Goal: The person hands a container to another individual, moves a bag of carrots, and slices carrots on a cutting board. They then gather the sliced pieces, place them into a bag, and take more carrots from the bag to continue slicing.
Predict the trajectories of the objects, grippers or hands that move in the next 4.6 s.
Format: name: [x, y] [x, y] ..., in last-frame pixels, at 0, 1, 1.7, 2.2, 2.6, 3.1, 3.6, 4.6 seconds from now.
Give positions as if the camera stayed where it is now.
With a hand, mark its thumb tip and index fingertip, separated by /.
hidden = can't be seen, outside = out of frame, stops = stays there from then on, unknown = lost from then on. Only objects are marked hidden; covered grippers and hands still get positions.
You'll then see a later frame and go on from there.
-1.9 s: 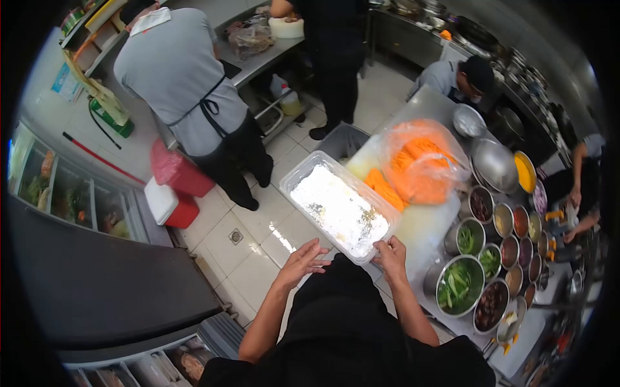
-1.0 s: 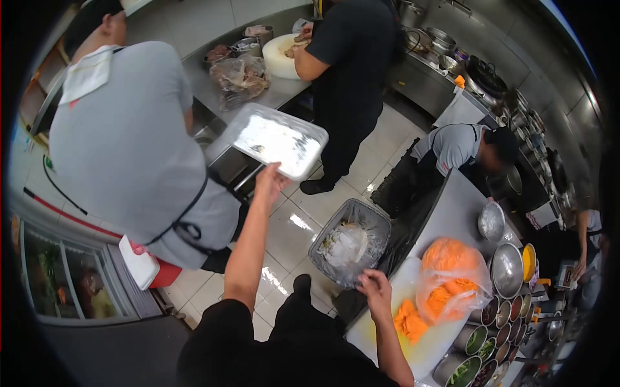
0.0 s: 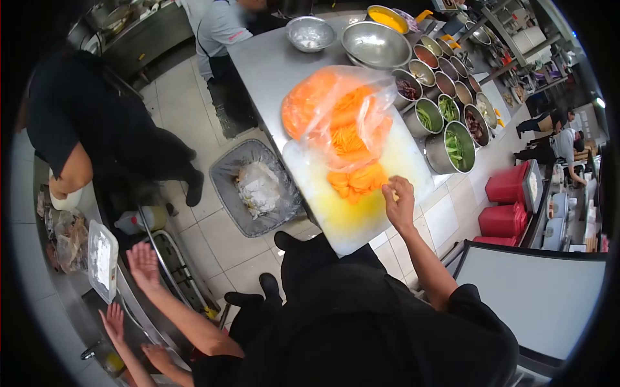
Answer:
clear plastic bag of carrots: [339, 114] [332, 96] [335, 102] stops
long knife with yellow handle: hidden hidden hidden hidden hidden [511, 122] [488, 118] [548, 144]
pile of carrot slices: [357, 181] [357, 181] [351, 182] [362, 192] [368, 190] stops
left hand: [126, 251]/[135, 242] [308, 111]/[296, 107] [350, 181]/[340, 170] [363, 190]/[354, 181] [359, 186]/[357, 187] [408, 171]/[405, 169] [408, 168]/[401, 167] [521, 120]/[514, 148]
right hand: [384, 186]/[388, 183] [346, 132]/[365, 90] [354, 180]/[354, 165] [377, 185]/[381, 168] [468, 153]/[472, 154] [491, 143]/[490, 140] [489, 120]/[491, 121] [533, 147]/[544, 138]

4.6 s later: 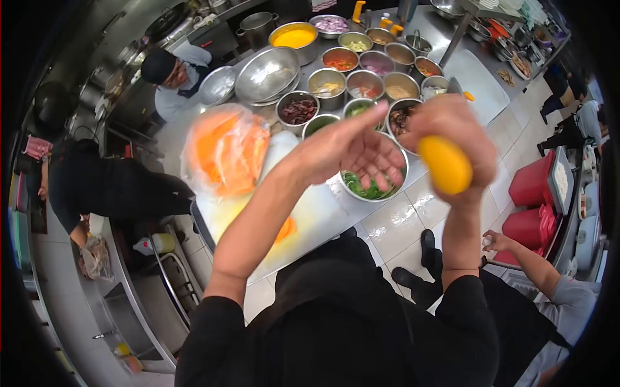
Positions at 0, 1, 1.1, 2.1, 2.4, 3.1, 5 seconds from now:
long knife with yellow handle: [449, 131] [189, 232] [186, 235] [221, 223] [240, 197] [249, 198] [249, 198]
left hand: [381, 102]/[400, 160] [206, 272]/[203, 279] [206, 276]/[204, 283] [206, 257]/[199, 256] [228, 230]/[219, 226] [198, 99]/[203, 104] [157, 324]/[161, 326]
right hand: [407, 152]/[414, 122] [260, 198]/[262, 171] [250, 194]/[251, 163] [275, 203]/[277, 192] [313, 209]/[318, 203] [311, 208]/[320, 203] [262, 326]/[270, 329]

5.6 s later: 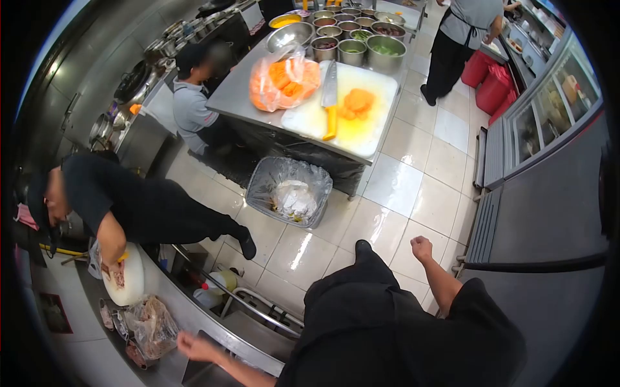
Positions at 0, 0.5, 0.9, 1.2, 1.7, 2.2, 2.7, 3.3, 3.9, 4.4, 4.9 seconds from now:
long knife with yellow handle: [330, 99] [330, 99] [330, 99] [330, 101] [334, 104] [340, 110] [342, 117] [335, 120] [333, 124] [328, 130] [330, 133]
pile of carrot slices: [356, 104] [356, 104] [356, 104] [353, 111] [357, 103] [358, 100] [359, 94] [366, 82] [370, 74] stops
left hand: [184, 334]/[185, 332] [320, 202]/[306, 197] [333, 132]/[319, 126] [337, 123]/[323, 120] [338, 133]/[331, 138] [344, 146]/[336, 152] [347, 151]/[341, 157] [347, 157]/[339, 162] [347, 163]/[339, 166] [345, 171]/[337, 177] [345, 171]/[338, 178]
right hand: [411, 238]/[413, 238] [405, 161]/[405, 158] [364, 101]/[365, 92] [344, 109]/[344, 98] [346, 111]/[343, 104] [352, 117]/[346, 107] [353, 120]/[348, 108] [357, 108]/[351, 99] [351, 104]/[348, 101] [335, 125]/[331, 118] [333, 118]/[330, 116]

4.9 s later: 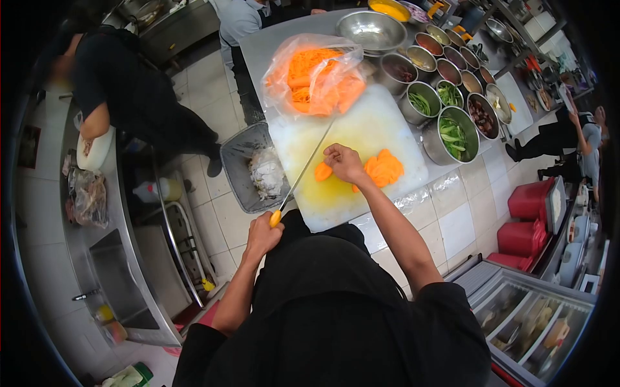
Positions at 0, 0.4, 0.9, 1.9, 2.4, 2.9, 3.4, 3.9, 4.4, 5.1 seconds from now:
small carrot scrap: hidden [328, 158] [268, 144] hidden hidden hidden hidden hidden hidden hidden
left hand: [279, 222]/[273, 219] [279, 221]/[274, 217] [279, 222]/[274, 217] [280, 221]/[275, 216] [280, 222]/[275, 219] [275, 224]/[269, 223] [269, 226]/[263, 225] [273, 230]/[268, 229] stops
right hand: [327, 157]/[328, 151] [326, 160]/[324, 151] [286, 141]/[285, 128] [330, 175]/[336, 161] [324, 166]/[328, 154] [378, 164]/[374, 156] [335, 163]/[329, 150] [337, 173]/[321, 156] [382, 163]/[382, 150] [377, 166]/[380, 159]

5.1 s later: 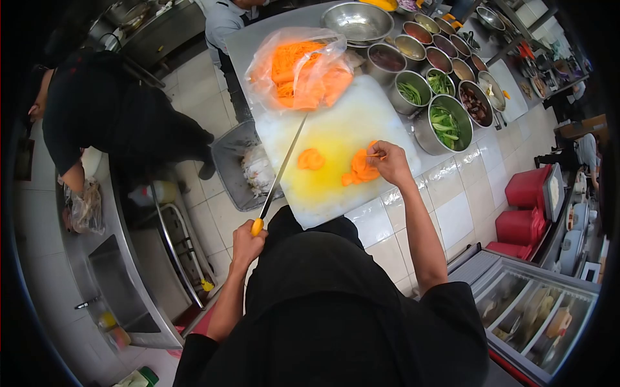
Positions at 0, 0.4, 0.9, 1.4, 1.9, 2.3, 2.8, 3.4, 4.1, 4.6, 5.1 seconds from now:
right hand: [367, 158]/[370, 151] [321, 161]/[321, 153] [364, 156]/[362, 143] [346, 152]/[350, 148] [349, 150]/[352, 143] [371, 175]/[377, 163] [368, 174]/[374, 171] [327, 161]/[324, 154] [345, 176]/[342, 171] [382, 150]/[379, 143] [375, 171]/[383, 158]

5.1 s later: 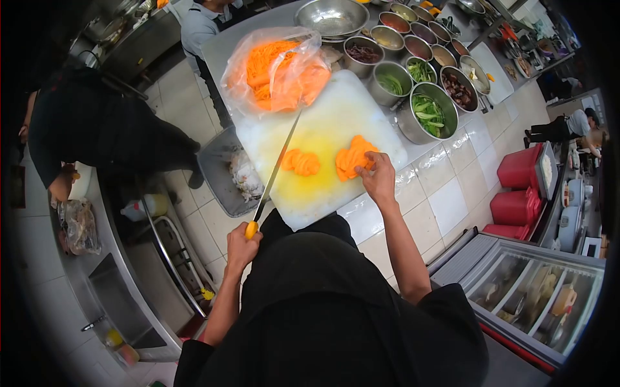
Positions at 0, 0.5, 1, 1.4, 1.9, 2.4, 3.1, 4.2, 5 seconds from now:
pile of carrot slices: [356, 158] [356, 158] [356, 158] [356, 158] [356, 158] [356, 158] [356, 158] [348, 157] [367, 143]
right hand: [360, 166]/[367, 152] [349, 166]/[355, 160] [320, 163]/[318, 152] [365, 160]/[364, 142] [362, 163]/[364, 148] [338, 165]/[342, 157] [328, 169]/[334, 163] [336, 163]/[343, 141] [379, 133]/[377, 120]

